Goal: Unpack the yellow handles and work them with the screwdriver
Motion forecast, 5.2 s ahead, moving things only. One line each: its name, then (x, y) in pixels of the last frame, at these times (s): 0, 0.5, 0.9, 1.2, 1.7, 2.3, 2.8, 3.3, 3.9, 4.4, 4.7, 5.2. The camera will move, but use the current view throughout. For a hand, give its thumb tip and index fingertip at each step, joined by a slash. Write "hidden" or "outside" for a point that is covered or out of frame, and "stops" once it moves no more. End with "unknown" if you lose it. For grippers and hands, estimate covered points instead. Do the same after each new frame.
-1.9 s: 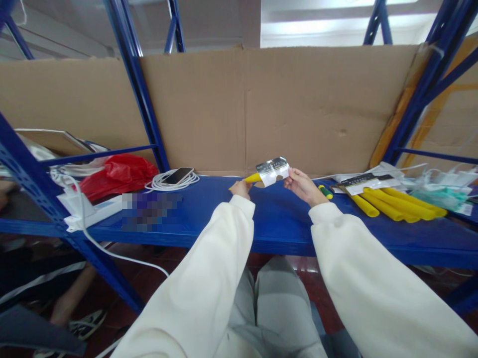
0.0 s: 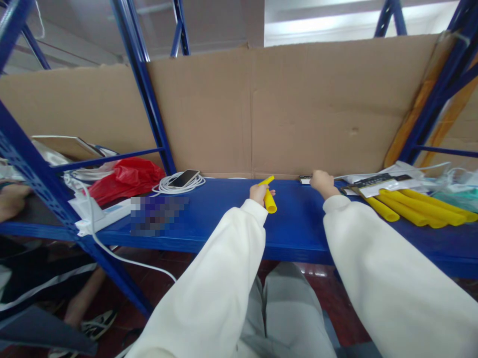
green and yellow screwdriver: (342, 192) (342, 192) (337, 188) (335, 174) (303, 181) (303, 181) (303, 181) (303, 181) (302, 177) (299, 179) (295, 189) (297, 191)
left hand: (271, 183)/(266, 180) (270, 182)/(271, 183) (266, 181)/(269, 183) (267, 181)/(273, 184) (273, 176)/(275, 184) (271, 177)/(275, 184) (274, 175)/(274, 185) (273, 176)/(274, 185) (277, 186)/(276, 184) (270, 189)/(270, 185) (267, 194)/(267, 192) (269, 195)/(269, 194)
right hand: (313, 181)/(311, 178) (331, 196)/(334, 192) (328, 189)/(331, 187) (330, 178)/(336, 176) (308, 171)/(311, 173) (304, 169)/(310, 174) (305, 170)/(311, 174) (306, 171)/(311, 174) (304, 173)/(310, 172) (299, 175)/(305, 175) (293, 190)/(297, 187) (298, 197)/(298, 193)

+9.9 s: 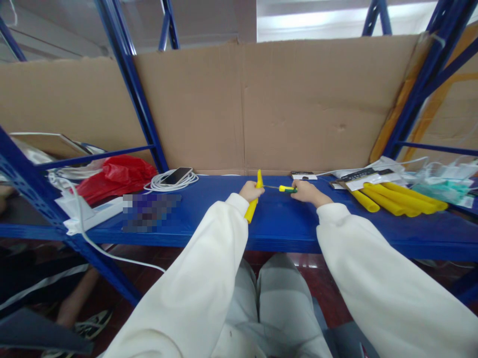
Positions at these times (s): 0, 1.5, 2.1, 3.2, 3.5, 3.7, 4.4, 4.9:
yellow T-shaped handle: (255, 198) (254, 198) (255, 198) (255, 199) (255, 198) (255, 199) (255, 198) (264, 200)
left hand: (262, 191)/(262, 193) (261, 192)/(262, 194) (262, 191)/(264, 193) (262, 193)/(265, 195) (262, 192)/(265, 194) (263, 192)/(265, 194) (262, 191)/(264, 193) (273, 194)/(275, 196)
right hand: (293, 195)/(290, 189) (292, 191)/(289, 187) (292, 191)/(290, 187) (292, 194)/(289, 188) (291, 193)/(288, 189) (291, 193)/(289, 188) (288, 195)/(288, 190) (278, 194)/(279, 192)

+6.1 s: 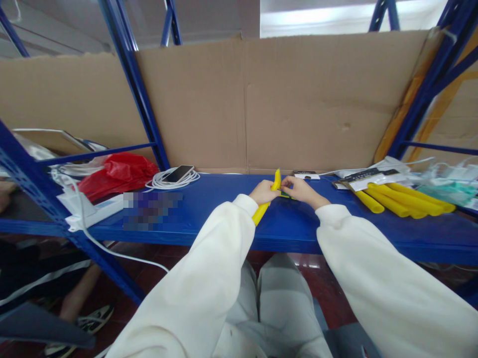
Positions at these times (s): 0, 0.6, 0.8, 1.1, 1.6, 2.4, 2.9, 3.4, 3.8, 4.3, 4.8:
yellow T-shaped handle: (267, 200) (267, 200) (267, 200) (266, 200) (281, 192) (296, 187) (263, 188) (264, 194) stops
left hand: (277, 194)/(279, 196) (276, 195)/(278, 196) (276, 194)/(277, 196) (275, 193)/(277, 194) (290, 183)/(292, 182) (302, 178)/(305, 176) (268, 181)/(269, 174) (269, 182)/(267, 177) stops
right hand: (281, 188)/(281, 188) (281, 187)/(281, 189) (283, 187)/(282, 189) (300, 179)/(298, 181) (322, 177)/(321, 178) (321, 178)/(319, 177) unknown

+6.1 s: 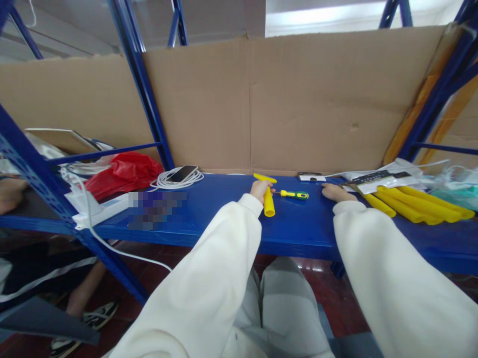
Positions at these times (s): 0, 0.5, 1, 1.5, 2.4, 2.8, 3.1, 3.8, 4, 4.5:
green and yellow screwdriver: (291, 194) (291, 194) (291, 194) (291, 194) (288, 193) (293, 183) (293, 182) (292, 182) (294, 182) (296, 181)
left hand: (272, 186)/(273, 179) (273, 186)/(274, 180) (273, 186)/(273, 180) (273, 186)/(274, 181) (268, 191)/(262, 178) (272, 191)/(265, 178) (271, 192)/(269, 181) stops
right hand: (322, 188)/(317, 185) (321, 188)/(319, 184) (321, 188)/(314, 183) (315, 187)/(310, 185) (291, 198)/(290, 195) (296, 186)/(295, 181) (294, 185)/(293, 180) (294, 186)/(293, 180) (296, 187)/(295, 181) (303, 183)/(300, 177)

